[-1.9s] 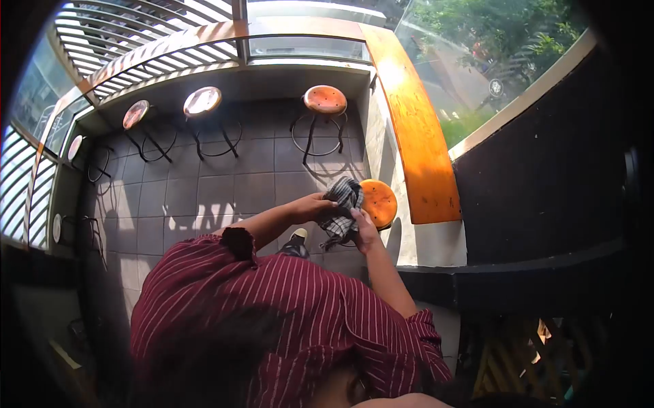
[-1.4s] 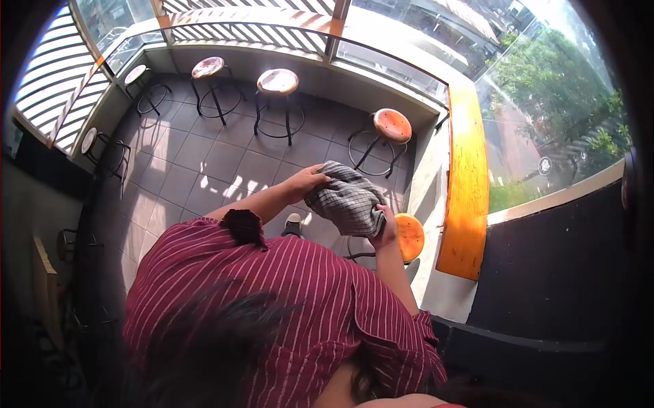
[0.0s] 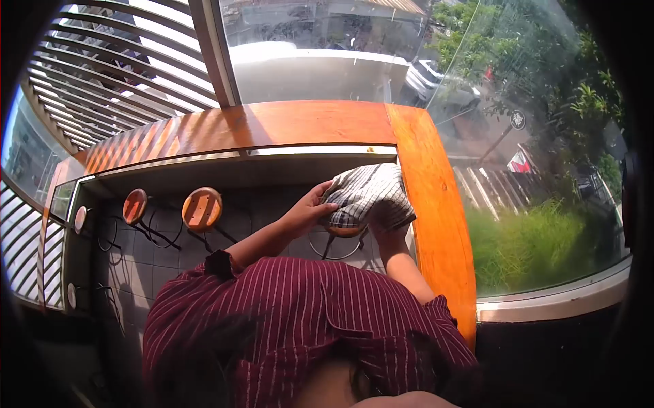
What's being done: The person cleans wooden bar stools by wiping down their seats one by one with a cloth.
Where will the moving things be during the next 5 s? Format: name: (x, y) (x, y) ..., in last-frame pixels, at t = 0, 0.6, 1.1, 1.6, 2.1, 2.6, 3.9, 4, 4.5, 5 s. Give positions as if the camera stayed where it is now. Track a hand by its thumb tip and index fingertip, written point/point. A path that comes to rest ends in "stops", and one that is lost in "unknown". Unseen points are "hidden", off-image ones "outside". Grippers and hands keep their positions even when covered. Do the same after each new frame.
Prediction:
checkered cloth: (368, 196) (365, 190) (367, 195) (364, 213) (373, 234) (411, 217) (291, 233) (315, 214) (390, 230) (395, 220)
bar stool with round wooden seat and black metal legs: (344, 231) (344, 231) (343, 209) (344, 216) (356, 228) (349, 226) (300, 294) (309, 287) (323, 266) (326, 259)
left hand: (336, 204)/(338, 183) (359, 173)/(366, 167) (334, 196)/(326, 195) (337, 207)/(335, 207) (348, 233)/(342, 231) (336, 221)/(328, 223) (292, 285)/(293, 276) (295, 283)/(297, 278) (265, 241)/(279, 239) (264, 234)/(280, 229)
right hand: (390, 204)/(382, 187) (378, 178)/(364, 174) (375, 194)/(369, 187) (371, 213)/(367, 208) (381, 234)/(373, 232) (411, 223)/(408, 218) (303, 234)/(301, 232) (331, 223)/(326, 221) (398, 221)/(381, 216) (401, 205)/(386, 206)

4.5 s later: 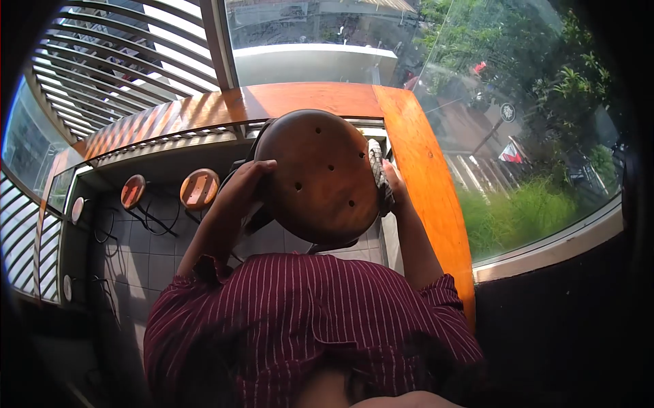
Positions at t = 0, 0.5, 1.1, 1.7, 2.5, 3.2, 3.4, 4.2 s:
checkered cloth: (378, 171) (381, 159) (355, 132) (306, 113) (337, 161) (332, 184) (350, 145) (359, 175)
bar stool with round wooden seat and black metal legs: (318, 178) (319, 171) (322, 162) (328, 170) (320, 165) (325, 165) (329, 161) (333, 155)
left hand: (266, 162)/(278, 167) (264, 159)/(279, 162) (288, 153)/(296, 157) (293, 161)/(305, 166) (319, 203)/(320, 193) (320, 208)/(328, 192) (322, 205)/(325, 197) (297, 178)/(324, 200)
right hand: (384, 162)/(369, 160) (385, 144)/(373, 148) (359, 141)/(369, 122) (310, 107)/(314, 111) (347, 179)/(336, 157) (347, 221)/(328, 183) (356, 165)/(352, 139) (359, 205)/(358, 181)

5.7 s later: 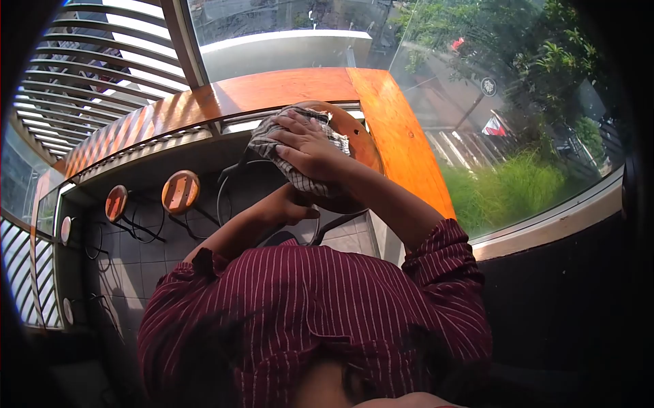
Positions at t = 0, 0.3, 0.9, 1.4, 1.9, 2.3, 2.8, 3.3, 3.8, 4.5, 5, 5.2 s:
checkered cloth: (281, 145) (315, 115) (379, 147) (346, 155) (351, 127) (294, 154) (321, 159) (347, 141) (338, 124) (316, 129) (369, 145) (376, 160)
bar stool with round wooden seat and black metal legs: (322, 163) (320, 168) (327, 157) (312, 146) (330, 174) (322, 170) (327, 158) (328, 162) (330, 164) (333, 164) (339, 172) (339, 169)
left hand: (315, 213)/(322, 198) (321, 211)/(322, 197) (317, 199)/(318, 187) (320, 186)/(319, 183) (323, 220)/(324, 212) (312, 217)/(313, 210) (317, 201)/(321, 195) (319, 205)/(324, 197) (320, 201)/(323, 195) (321, 202)/(326, 199) (320, 210)/(322, 207) (320, 206)/(321, 206)
right hand: (283, 148)/(273, 134) (309, 101)/(306, 102) (372, 130)/(359, 130) (345, 155)/(348, 144) (338, 110)/(341, 103) (280, 162)/(267, 136) (307, 172)/(307, 138) (337, 137)/(347, 118) (330, 112)/(332, 99) (291, 123)/(289, 121) (369, 123)/(370, 121) (376, 144)/(382, 135)

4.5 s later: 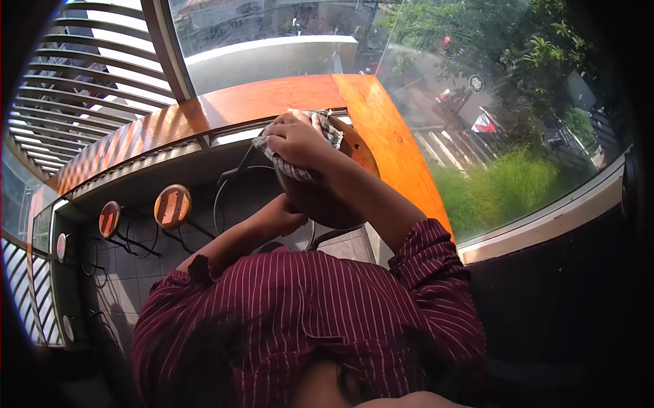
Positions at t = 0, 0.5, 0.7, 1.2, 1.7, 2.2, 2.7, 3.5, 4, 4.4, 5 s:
checkered cloth: (301, 143) (357, 154) (365, 169) (282, 163) (251, 175) (267, 180) (329, 188) (306, 145) (272, 167) (295, 169) (298, 174)
bar stool with round wooden seat and black metal legs: (320, 178) (327, 186) (326, 182) (307, 174) (284, 175) (281, 170) (286, 175) (294, 188) (279, 175) (262, 185) (264, 187)
left hand: (310, 217)/(315, 213) (309, 225)/(312, 222) (309, 221)/(310, 220) (306, 209)/(308, 200) (272, 224)/(275, 197) (250, 208)/(278, 232) (278, 212)/(291, 231) (266, 211)/(280, 234) (264, 210)/(278, 229) (229, 220)/(257, 238) (242, 222)/(265, 240)
right hand: (276, 138)/(274, 136) (355, 133)/(357, 130) (363, 153)/(369, 144) (272, 188)/(265, 165) (244, 203)/(232, 181) (271, 219)/(257, 186) (330, 215)/(333, 187) (299, 138)/(297, 119) (272, 186)/(264, 154) (290, 176)/(295, 146) (295, 192)/(292, 162)

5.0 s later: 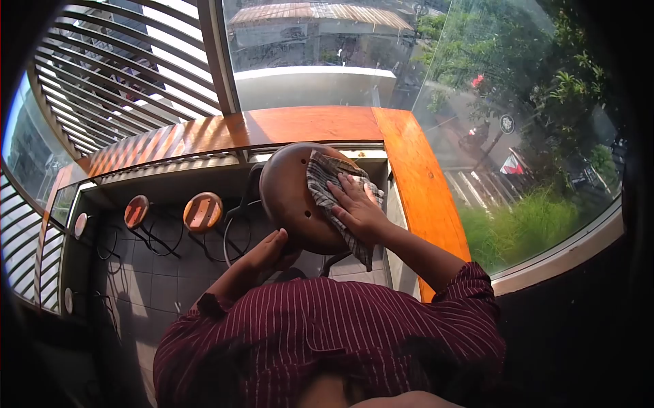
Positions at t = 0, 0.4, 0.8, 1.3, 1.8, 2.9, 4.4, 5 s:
checkered cloth: (337, 194) (341, 175) (319, 202) (361, 200) (364, 177) (371, 178) (320, 198) (325, 203)
bar stool with round wooden seat and black metal legs: (306, 200) (332, 209) (345, 197) (332, 195) (341, 202) (343, 193) (341, 186) (343, 192)
left hand: (282, 229)/(299, 250) (312, 231)/(318, 252) (319, 226)/(319, 253) (309, 219)/(318, 248) (321, 224)/(327, 244) (327, 217)/(330, 241) (299, 199)/(313, 229) (304, 205)/(321, 226)
right hand: (333, 209)/(333, 182) (337, 178)/(336, 153) (321, 221)/(313, 188) (360, 207)/(358, 186) (363, 163)/(362, 144) (368, 165)/(370, 149) (474, 356)/(492, 379) (551, 345)/(556, 353)

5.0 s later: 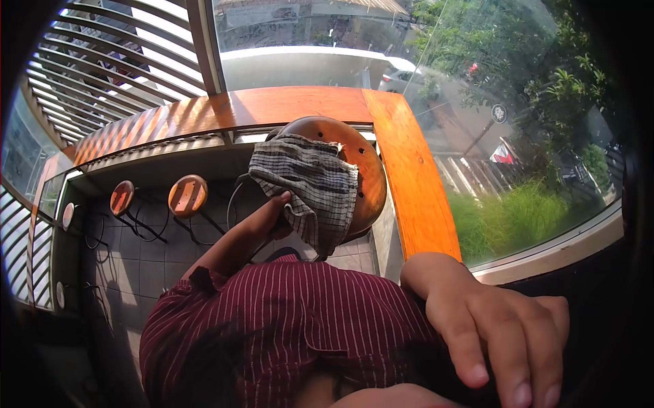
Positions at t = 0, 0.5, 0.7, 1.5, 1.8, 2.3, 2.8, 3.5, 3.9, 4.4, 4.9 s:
checkered cloth: (310, 189) (298, 188) (323, 161) (284, 161) (325, 142) (300, 169) (305, 174) (310, 165) (373, 166) (375, 164) (351, 153)
bar stool with round wooden seat and black metal legs: (329, 177) (324, 175) (312, 182) (324, 185) (316, 180) (326, 173) (336, 173) (345, 183) (332, 195) (352, 216) (346, 213)
left hand: (287, 191)/(305, 213) (283, 188)/(306, 215) (274, 196)/(304, 225) (314, 229)/(314, 214) (299, 218)/(301, 213) (312, 242)/(317, 217) (274, 204)/(309, 215) (310, 235)/(327, 215) (306, 253)/(313, 224) (327, 269)/(337, 249) (325, 263)/(333, 243)
right hand: (544, 371)/(548, 379) (320, 209)/(302, 170) (317, 172)/(317, 140) (270, 160)/(274, 147) (318, 130)/(326, 124) (289, 184)/(297, 147) (304, 215)/(295, 197) (309, 185)/(299, 153) (372, 156)/(381, 151) (373, 151)/(377, 153) (353, 143)/(355, 145)

